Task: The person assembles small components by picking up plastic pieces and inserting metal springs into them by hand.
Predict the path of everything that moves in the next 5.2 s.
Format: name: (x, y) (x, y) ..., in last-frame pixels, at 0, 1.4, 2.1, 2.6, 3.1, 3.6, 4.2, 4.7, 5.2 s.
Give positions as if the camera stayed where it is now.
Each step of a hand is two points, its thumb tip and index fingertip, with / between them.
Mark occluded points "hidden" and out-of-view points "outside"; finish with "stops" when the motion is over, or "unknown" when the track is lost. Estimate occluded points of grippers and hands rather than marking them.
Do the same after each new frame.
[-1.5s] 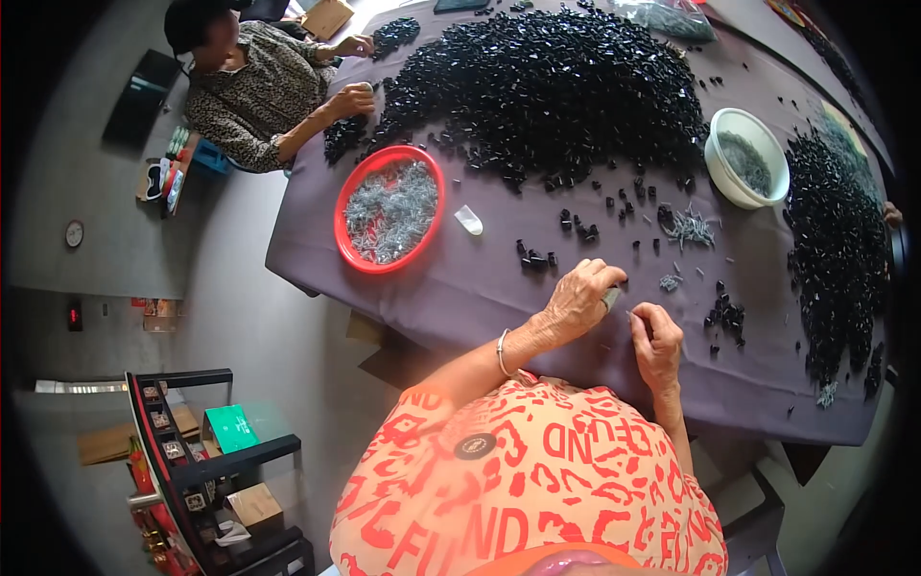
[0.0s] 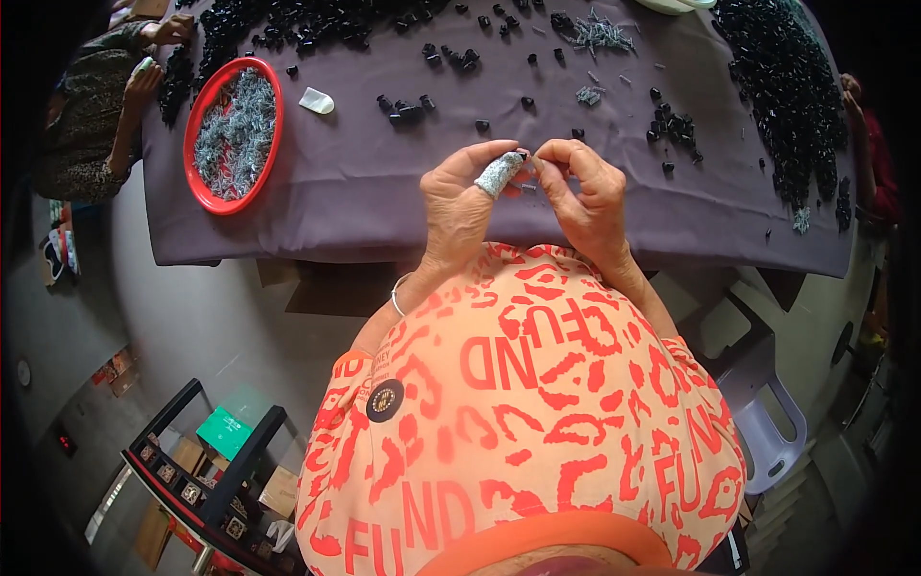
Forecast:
small black plastic piece: (521, 153) (476, 157) (481, 148) (503, 142) (515, 149) (521, 155) (518, 154) (516, 152) hidden
small black plastic piece: (482, 125) (482, 125) (520, 128) (541, 136) (543, 147) (531, 152) (525, 154) (521, 149) hidden
left hand: (513, 162)/(514, 144) (454, 161)/(469, 153) (460, 153)/(477, 145) (478, 146)/(496, 138) (499, 156)/(506, 144) (509, 161)/(515, 148) (509, 161)/(515, 151) (506, 155)/(514, 137) (516, 155)/(519, 152)
right hand: (538, 166)/(543, 158) (550, 151)/(547, 140) (528, 135)/(524, 121) (539, 146)/(532, 127) (549, 155)/(548, 136) (540, 165)/(536, 147) (532, 166)/(529, 150) (529, 154)/(522, 137) (531, 162)/(518, 130)

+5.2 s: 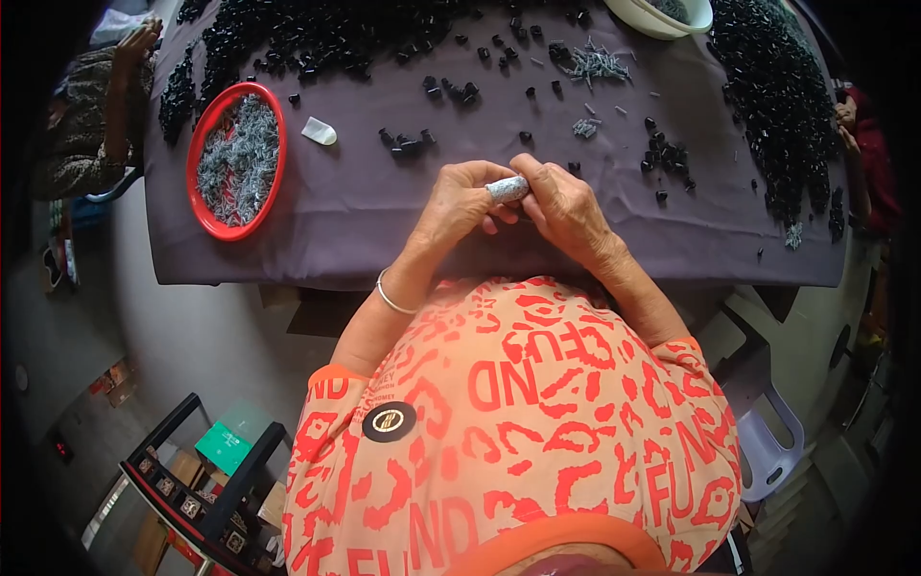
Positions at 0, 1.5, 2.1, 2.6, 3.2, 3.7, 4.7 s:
bunch of black plastic pieces: (452, 91) (452, 91) (452, 91) (452, 91) (524, 111) (525, 130) (525, 130)
left hand: (517, 187)/(520, 182) (494, 161)/(493, 144) (540, 147)/(541, 130) (540, 150)/(540, 133) (518, 120)/(519, 96) (501, 113)/(496, 93) (492, 148)/(501, 131)
right hand: (530, 193)/(518, 163) (596, 126)/(602, 118) (605, 148)/(606, 132) (607, 153)/(606, 141) stops

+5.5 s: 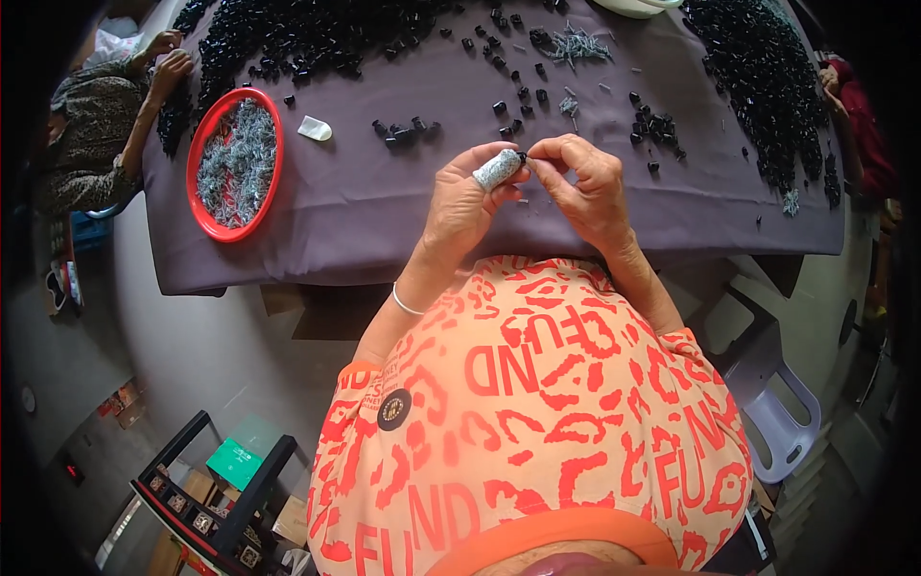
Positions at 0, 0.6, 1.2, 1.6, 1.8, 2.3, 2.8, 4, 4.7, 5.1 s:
small black plastic piece: (521, 156) hidden hidden (516, 126) (500, 118) (500, 130) (515, 161) (506, 182) (482, 183) (488, 187)
small black plastic piece: hidden hidden hidden hidden hidden hidden (521, 129) (521, 129) (528, 131) (538, 141)
tiny metal spring: hidden (585, 146) (582, 148) (581, 146) (576, 147) (557, 142) (521, 162) (510, 183) (488, 184) (494, 188)
left hand: (502, 158)/(510, 145) (492, 157)/(494, 139) (500, 139)/(498, 127) (505, 129)/(511, 113) (496, 122)/(495, 112) (477, 131)/(486, 118) (502, 168)/(506, 154) (496, 189)/(499, 180) (462, 183)/(472, 179) (467, 185)/(480, 181)
right hand: (537, 162)/(535, 151) (590, 148)/(591, 140) (586, 151)/(587, 145) (585, 149)/(586, 143) (581, 150)/(583, 144) (562, 144)/(561, 138) (530, 167)/(530, 157) (522, 187)/(520, 181) (539, 134)/(539, 122) (542, 149)/(540, 136)

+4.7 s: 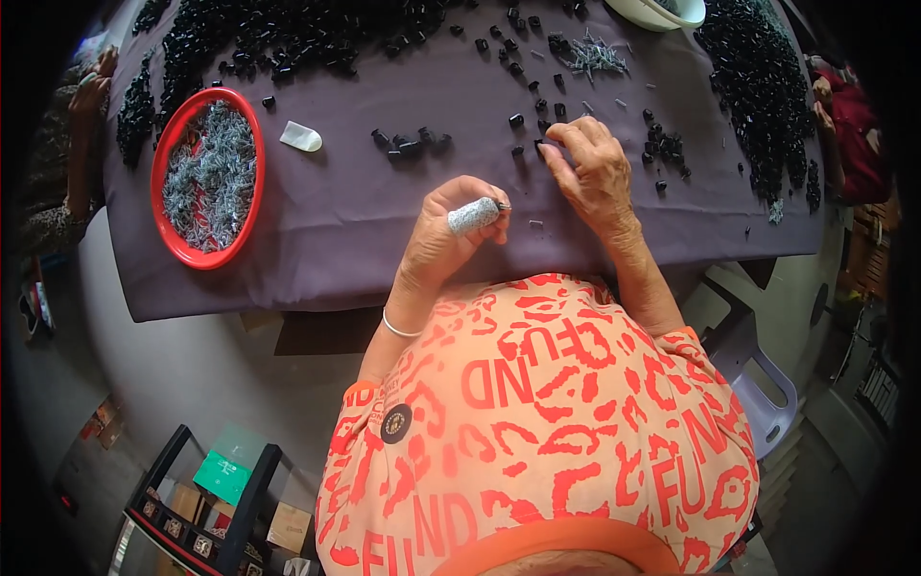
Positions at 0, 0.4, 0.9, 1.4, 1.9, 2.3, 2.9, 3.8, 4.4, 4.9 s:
small black plastic piece: (499, 206) (505, 211) (501, 206) (503, 206) (502, 203) (502, 178) (530, 214) (537, 219) (531, 201) hidden
small black plastic piece: (515, 121) (515, 121) (515, 121) (516, 121) (535, 150) (543, 156) (562, 223) (556, 229) (542, 203) hidden
tiny metal spring: (507, 207) (513, 212) (509, 208) (511, 209) (509, 206) (509, 176) (537, 214) hidden hidden hidden
left hand: (478, 207)/(488, 201) (485, 210)/(495, 202) (484, 207)/(490, 203) (483, 206)/(491, 203) (480, 207)/(490, 200) (480, 184)/(487, 173) (518, 223)/(518, 207) (524, 227)/(523, 210) (527, 211)/(524, 194) (515, 195)/(520, 184)
right hand: (551, 148)/(552, 136) (551, 162)/(551, 149) (548, 162)/(543, 145) (531, 130)/(518, 111) (543, 154)/(536, 137) (552, 168)/(547, 147) (559, 224)/(563, 204) (558, 230)/(561, 216) (548, 205)/(547, 196) (530, 191)/(520, 171)

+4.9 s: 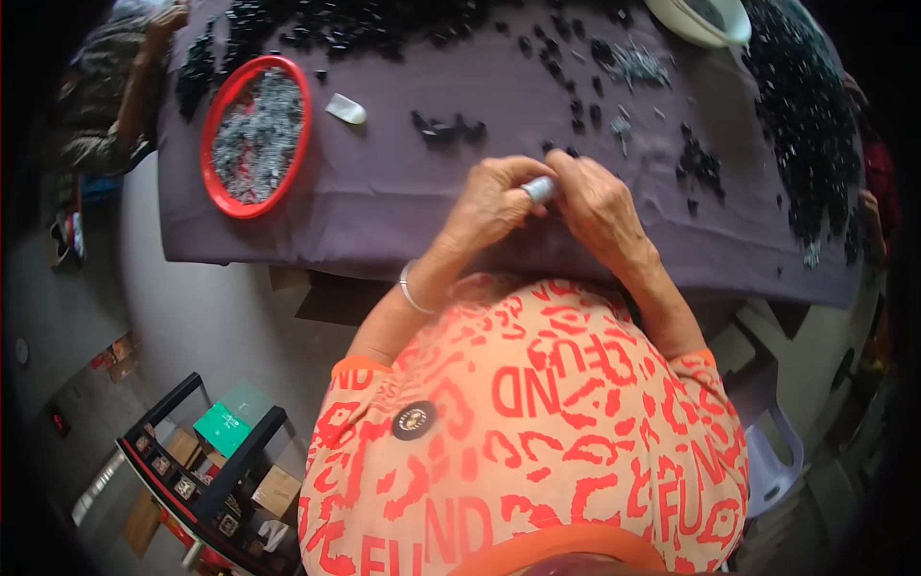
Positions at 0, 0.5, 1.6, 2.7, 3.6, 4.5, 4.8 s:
small black plastic piece: (547, 147) (547, 147) (547, 147) (550, 170) (569, 150) (564, 188) (557, 204)
tiny metal spring: hidden hidden hidden (581, 160) (619, 173) (575, 190) (562, 203)
left hand: (545, 191)/(553, 182) (545, 196)/(552, 188) (505, 160)/(507, 141) (542, 185)/(541, 165) (551, 157)/(566, 144) (551, 190)/(560, 175) (543, 205)/(553, 192)
right hand: (561, 189)/(551, 167) (543, 203)/(538, 159) (617, 147)/(623, 141) (587, 166)/(588, 155) (623, 179)/(625, 169) (580, 192)/(584, 176) (570, 206)/(570, 191)

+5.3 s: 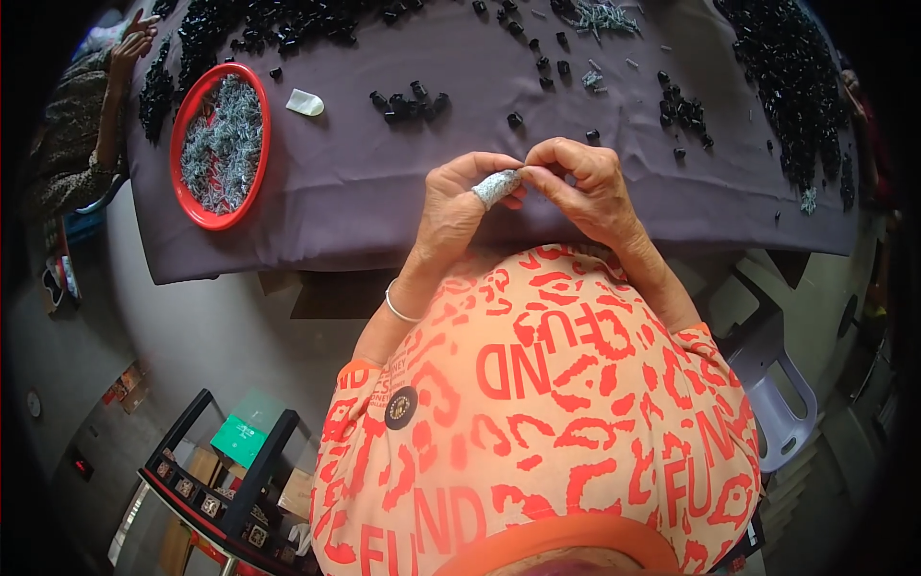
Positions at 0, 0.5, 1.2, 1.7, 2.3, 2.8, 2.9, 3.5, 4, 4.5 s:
small black plastic piece: (520, 171) (511, 158) (493, 149) (503, 149) (524, 164) (525, 169) (525, 166) (521, 166) (523, 156) (523, 148)
small black plastic piece: (514, 121) (514, 121) (535, 122) (544, 149) (536, 164) (534, 166) (533, 165) (528, 163) (529, 154) (528, 145)
tiny metal spring: (524, 168) (515, 159) (501, 145) (511, 147) hidden hidden hidden hidden hidden hidden
left hand: (509, 178)/(516, 165) (497, 163)/(505, 150) (475, 156)/(485, 140) (491, 155)/(496, 140) (514, 172)/(516, 153) (511, 182)/(516, 156) (511, 181)/(516, 158) (506, 176)/(511, 156) (512, 164)/(517, 147) (503, 148)/(510, 130)
right hand: (528, 172)/(534, 166) (524, 168)/(524, 159) (536, 133)/(537, 115) (550, 159)/(545, 140) (548, 176)/(545, 156) (548, 179)/(541, 158) (547, 176)/(540, 158) (541, 173)/(533, 156) (538, 164)/(533, 149) (535, 149)/(527, 130)

